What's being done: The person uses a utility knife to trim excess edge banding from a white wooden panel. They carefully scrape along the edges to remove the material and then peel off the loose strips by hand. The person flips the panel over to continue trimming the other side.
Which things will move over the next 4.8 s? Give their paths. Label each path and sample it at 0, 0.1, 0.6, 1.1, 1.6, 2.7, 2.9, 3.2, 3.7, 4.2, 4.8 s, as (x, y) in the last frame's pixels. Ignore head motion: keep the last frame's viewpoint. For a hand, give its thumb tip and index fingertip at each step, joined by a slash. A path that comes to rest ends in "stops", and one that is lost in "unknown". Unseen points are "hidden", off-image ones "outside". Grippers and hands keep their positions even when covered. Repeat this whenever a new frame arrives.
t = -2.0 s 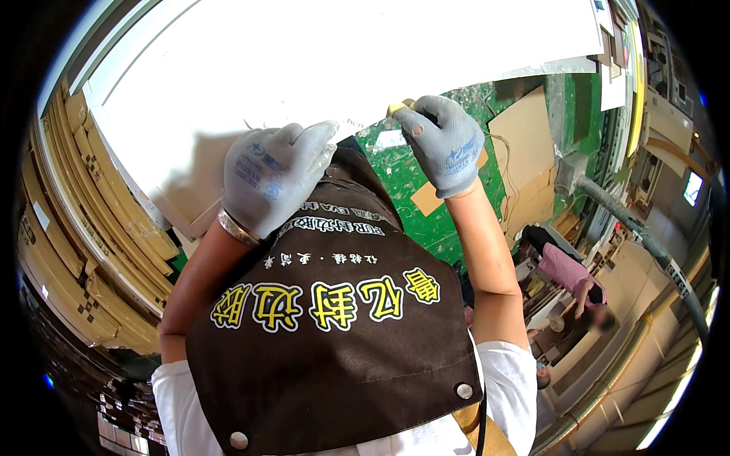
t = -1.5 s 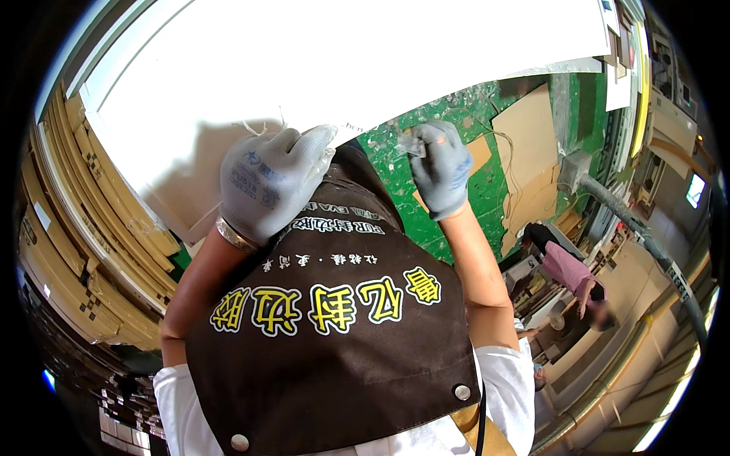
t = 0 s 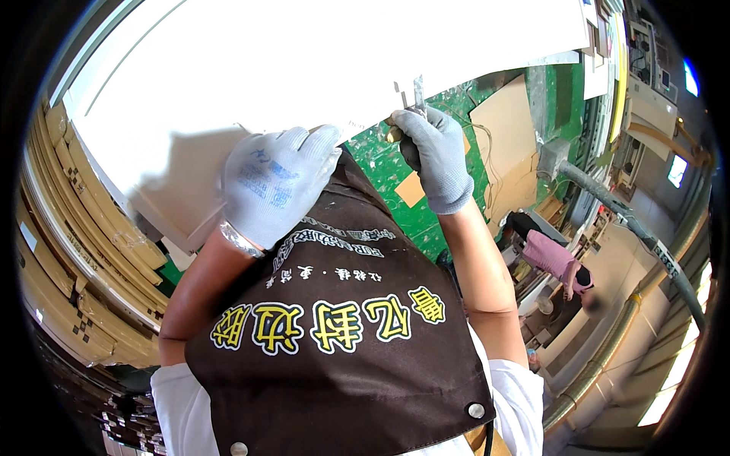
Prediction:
metal utility knife blade: (419, 98) (420, 96) (428, 110) (412, 102) (419, 102) (394, 97) (405, 108) (401, 121) (357, 131) (390, 156) (402, 115)
bunch of thin translucent trimmed strips: (338, 141) (346, 134) (377, 110) (338, 117) (334, 114) (329, 140) (322, 137) (321, 136) (337, 125) (323, 147) (298, 142)
left hand: (330, 154)/(332, 132) (341, 147)/(344, 123) (372, 111)/(368, 108) (343, 109)/(333, 108) (339, 105)/(330, 103) (330, 135)/(336, 129) (322, 133)/(328, 125) (320, 138)/(323, 132) (331, 134)/(340, 108) (311, 148)/(319, 138) (288, 147)/(296, 140)
right hand: (395, 114)/(394, 132) (397, 112)/(394, 126) (407, 115)/(395, 124) (397, 111)/(380, 119) (404, 112)/(392, 119) (375, 106)/(359, 119) (384, 118)/(365, 127) (377, 118)/(383, 96) (348, 142)/(356, 131) (362, 155)/(372, 136) (379, 113)/(398, 78)

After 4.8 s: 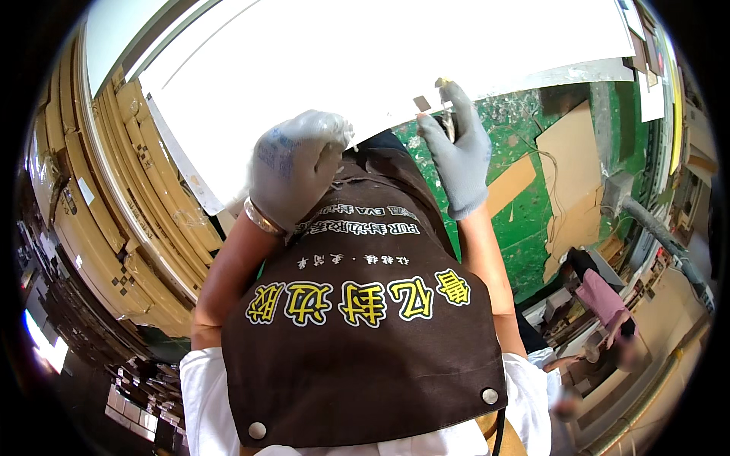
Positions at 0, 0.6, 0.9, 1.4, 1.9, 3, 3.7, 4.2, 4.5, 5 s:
metal utility knife blade: (448, 121) (430, 94) (485, 100) (465, 119) (430, 132) (440, 124) (395, 114) (458, 103) (456, 123) (400, 147)
bunch of thin translucent trimmed strips: (346, 135) (349, 117) (382, 113) (390, 107) (324, 151) (348, 114) (317, 138) (338, 121) (355, 116) (309, 158)
left hand: (336, 138)/(345, 133) (349, 116)/(351, 111) (385, 113)/(382, 99) (390, 95)/(379, 94) (331, 139)/(328, 148) (352, 109)/(338, 109) (329, 132)/(323, 130) (352, 122)/(348, 104) (366, 115)/(352, 108) (321, 155)/(311, 155)
right hand: (426, 117)/(445, 86) (407, 96)/(417, 96) (462, 93)/(448, 88) (443, 118)/(433, 113) (408, 135)/(408, 124) (421, 121)/(419, 108) (386, 124)/(386, 106) (430, 99)/(420, 99) (434, 124)/(424, 121) (380, 152)/(382, 134)

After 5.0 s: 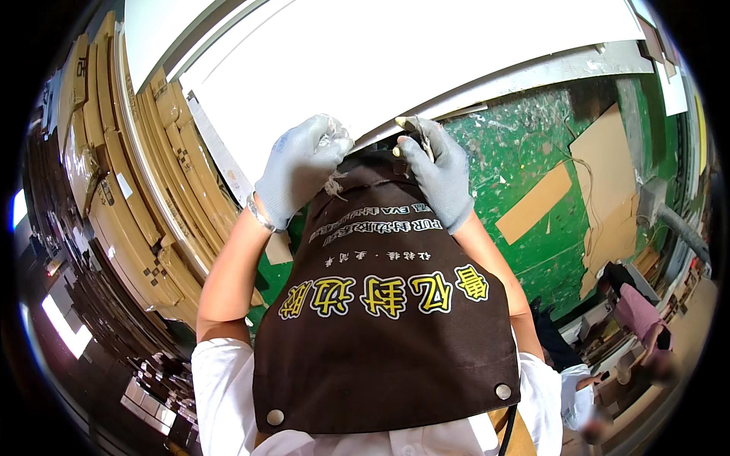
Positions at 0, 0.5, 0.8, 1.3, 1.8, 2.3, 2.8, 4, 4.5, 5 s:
metal utility knife blade: (422, 137) (362, 173) (331, 249) (418, 180) (424, 180) (419, 174) (422, 172) (426, 164) (359, 166) (355, 193)
bunch of thin translucent trimmed strips: (334, 146) (319, 171) (322, 189) (355, 147) (325, 165) (327, 161) (324, 167) (315, 178) (303, 185) (258, 204)
left hand: (345, 142)/(337, 143) (325, 168)/(331, 159) (332, 182)/(339, 152) (367, 142)/(339, 123) (327, 134)/(326, 129) (328, 128)/(322, 129) (322, 129)/(314, 129) (309, 153)/(304, 152) (303, 170)/(306, 175) (267, 198)/(265, 186)
right hand: (402, 141)/(405, 126) (362, 182)/(351, 166) (329, 239)/(310, 227) (395, 184)/(390, 186) (403, 183)/(394, 182) (399, 179)/(389, 182) (402, 176)/(395, 183) (407, 168)/(397, 168) (343, 173)/(342, 153) (336, 192)/(338, 183)

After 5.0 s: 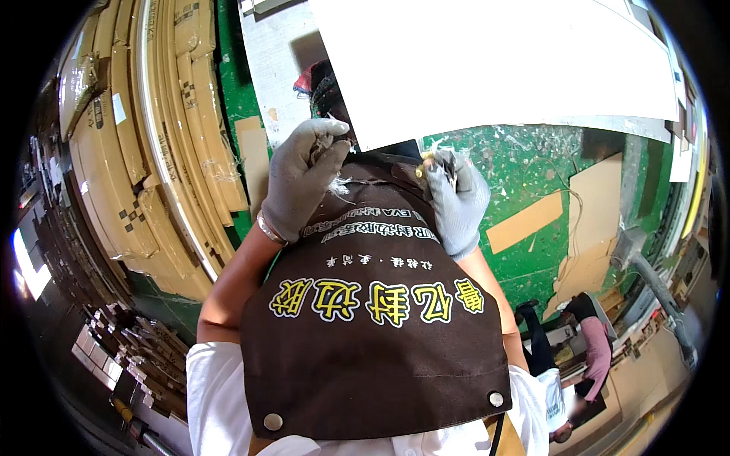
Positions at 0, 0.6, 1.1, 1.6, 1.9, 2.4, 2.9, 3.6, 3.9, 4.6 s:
metal utility knife blade: (449, 173) (386, 224) (373, 212) (531, 274) (524, 302) (539, 274) (570, 243) (603, 246) (611, 256) hidden
bunch of thin translucent trimmed strips: (328, 154) (360, 181) (357, 187) (515, 264) (514, 292) (529, 262) (556, 234) (598, 238) (606, 245) (619, 232)
left hand: (342, 149)/(344, 135) (349, 182)/(360, 168) (330, 189)/(341, 187) (464, 178)/(477, 152) (523, 64)/(508, 45) (524, 60)/(507, 57) (593, 99)/(594, 92) (594, 240)/(597, 239) (621, 213)/(625, 196) (615, 83)/(633, 70)
right hand: (427, 166)/(431, 158) (365, 227)/(360, 214) (346, 210)/(366, 186) (529, 264)/(528, 262) (528, 294)/(517, 293) (539, 266)/(530, 264) (569, 234)/(560, 239) (603, 241)/(598, 232) (609, 246)/(607, 244) (620, 231)/(618, 226)

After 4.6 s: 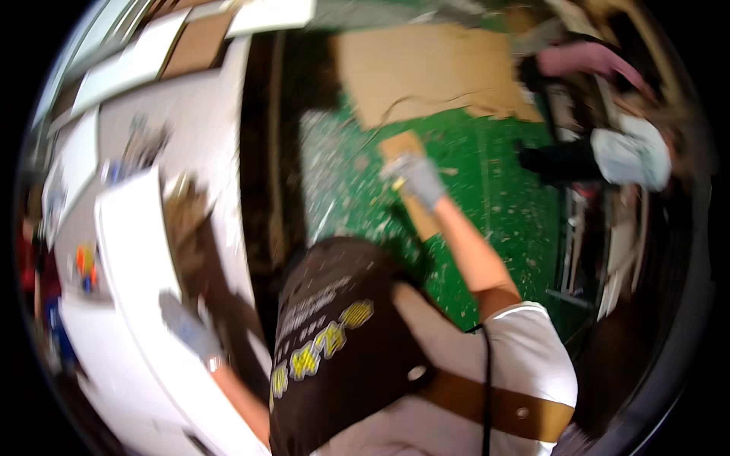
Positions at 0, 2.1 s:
left hand: (196, 301)/(165, 291) (257, 299)/(270, 308)
right hand: (391, 165)/(384, 169) (144, 150)/(139, 143)

